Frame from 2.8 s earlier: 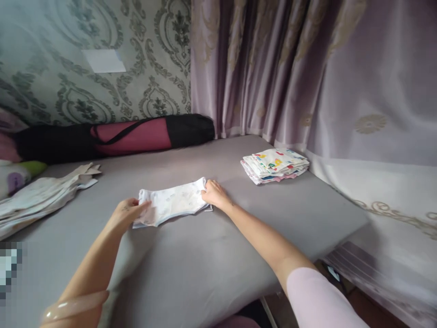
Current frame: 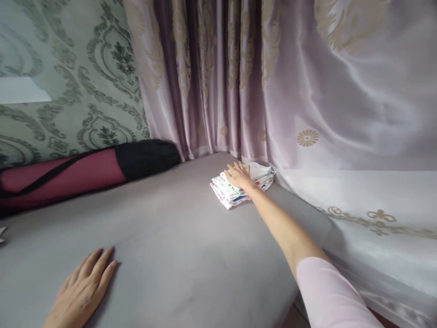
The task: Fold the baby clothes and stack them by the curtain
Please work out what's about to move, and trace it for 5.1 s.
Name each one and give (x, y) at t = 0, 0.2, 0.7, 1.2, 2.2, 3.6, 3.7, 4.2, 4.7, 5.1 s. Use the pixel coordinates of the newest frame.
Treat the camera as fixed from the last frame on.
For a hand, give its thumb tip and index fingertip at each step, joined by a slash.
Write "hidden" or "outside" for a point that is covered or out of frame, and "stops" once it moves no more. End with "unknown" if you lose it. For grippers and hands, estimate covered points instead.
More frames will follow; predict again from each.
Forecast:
pale pink long-sleeved baby shirt: outside outside outside outside outside (180, 210) (180, 209) (172, 212) (166, 260) (159, 265)
left hand: (106, 277)/(114, 258) (114, 264)/(113, 248) (113, 260)/(111, 246) outside/(15, 294) outside (96, 286)/(103, 300) (112, 300)/(114, 312) (43, 263)/(61, 255) (62, 290)/(69, 294) (81, 277)/(89, 276)
right hand: (226, 172)/(228, 166) (226, 178)/(227, 174) (175, 217)/(175, 208) (130, 262)/(132, 245) unknown

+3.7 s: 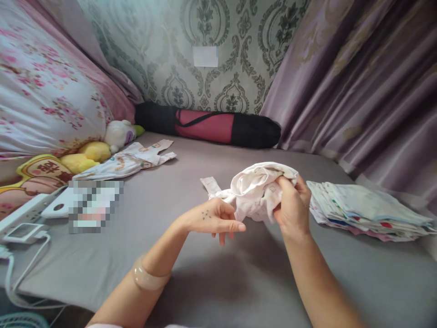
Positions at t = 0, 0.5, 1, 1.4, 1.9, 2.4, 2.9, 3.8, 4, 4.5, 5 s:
pale pink long-sleeved baby shirt: (258, 190) (249, 188) (226, 217) (221, 216) (220, 213) (224, 201) (231, 173) (243, 162) (243, 170) (233, 156) (208, 224)
left hand: (245, 227)/(234, 232) (210, 176)/(213, 176) (199, 194)/(197, 198) (205, 193)/(204, 195) (209, 196)/(208, 194) (210, 194)/(198, 199) (175, 138)/(180, 126) (216, 136)/(210, 138) (217, 132)/(213, 134) (205, 114)/(206, 114) unknown
right hand: (276, 174)/(277, 169) (281, 173)/(280, 164) (272, 214)/(270, 214) (245, 197)/(241, 199) (241, 201)/(238, 200) (260, 194)/(255, 195) (376, 156)/(338, 147) (308, 142)/(297, 143) (303, 136)/(293, 136) (310, 125)/(300, 120) (308, 149)/(292, 146)

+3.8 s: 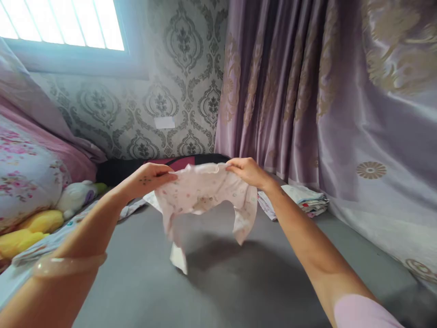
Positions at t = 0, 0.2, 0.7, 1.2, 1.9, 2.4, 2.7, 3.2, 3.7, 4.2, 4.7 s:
pale pink long-sleeved baby shirt: (203, 190) (206, 196) (195, 186) (180, 236) (195, 261) (197, 246) (197, 246) (196, 245) (199, 238) (197, 233) (197, 234)
left hand: (176, 175)/(173, 177) (177, 173)/(176, 175) (167, 164)/(168, 164) unknown
right hand: (225, 167)/(224, 169) (225, 165)/(223, 166) (227, 159)/(224, 157) (217, 171)/(216, 171) (210, 208)/(211, 209) (208, 199)/(207, 199) (202, 201)/(201, 200) (202, 200)/(202, 199) (238, 215)/(244, 221) (243, 216)/(245, 217) (258, 204)/(256, 203)

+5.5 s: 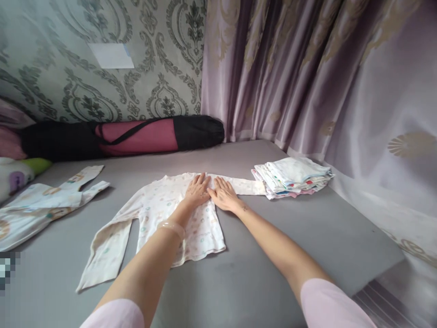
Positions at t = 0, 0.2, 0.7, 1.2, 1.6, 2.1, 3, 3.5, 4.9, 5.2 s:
left hand: (211, 190)/(210, 178) (216, 191)/(210, 178) (217, 191)/(210, 178) (179, 199)/(177, 183) (98, 249)/(84, 258) (96, 253)/(88, 259) (72, 223)/(73, 220) (53, 230)/(64, 222) (134, 189)/(136, 189) (135, 189)/(134, 190)
right hand: (208, 189)/(215, 180) (219, 190)/(225, 181) (240, 192)/(242, 182) (240, 190)/(242, 181) (198, 185)/(194, 178) (142, 195)/(141, 190) (135, 204)/(142, 190) (136, 203)/(143, 189) (134, 215)/(129, 223) (131, 218)/(126, 223)

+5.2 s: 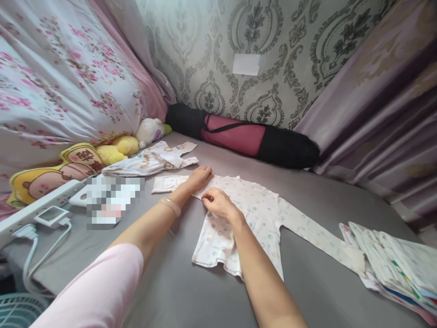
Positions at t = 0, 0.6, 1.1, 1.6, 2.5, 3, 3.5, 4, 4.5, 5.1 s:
left hand: (212, 176)/(210, 176) (194, 175)/(191, 177) (192, 176)/(190, 173) (177, 186)/(177, 178) (173, 198)/(168, 198) (200, 248)/(188, 253) (199, 242)/(192, 235) (192, 242)/(195, 235) (207, 213)/(200, 218) (209, 206)/(209, 203)
right hand: (205, 200)/(200, 201) (202, 198)/(193, 195) (214, 186)/(207, 182) (210, 191)/(211, 182) (256, 214)/(251, 219) (280, 283)/(286, 298) (289, 286)/(285, 273) (298, 296)/(288, 295) (270, 262)/(260, 259) (234, 277)/(227, 248)

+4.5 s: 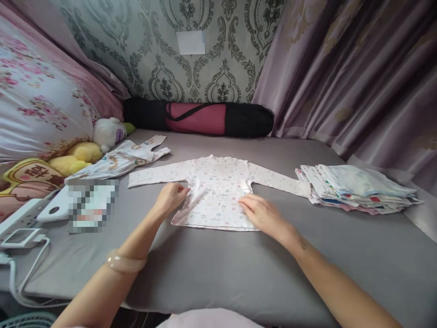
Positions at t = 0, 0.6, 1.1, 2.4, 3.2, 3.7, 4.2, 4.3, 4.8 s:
left hand: (188, 190)/(184, 197) (189, 184)/(189, 182) (213, 197)/(214, 184) (259, 215)/(253, 199) (242, 209)/(249, 215) (232, 204)/(230, 190) (244, 212)/(234, 193) (244, 212)/(235, 193) (241, 178)/(242, 174)
right hand: (243, 207)/(237, 209) (217, 225)/(210, 210) (224, 193)/(226, 180) (259, 180)/(252, 180) (230, 184)/(230, 173) (233, 180)/(231, 172) (298, 182)/(294, 179) (298, 183)/(295, 180) (297, 178)/(295, 176)

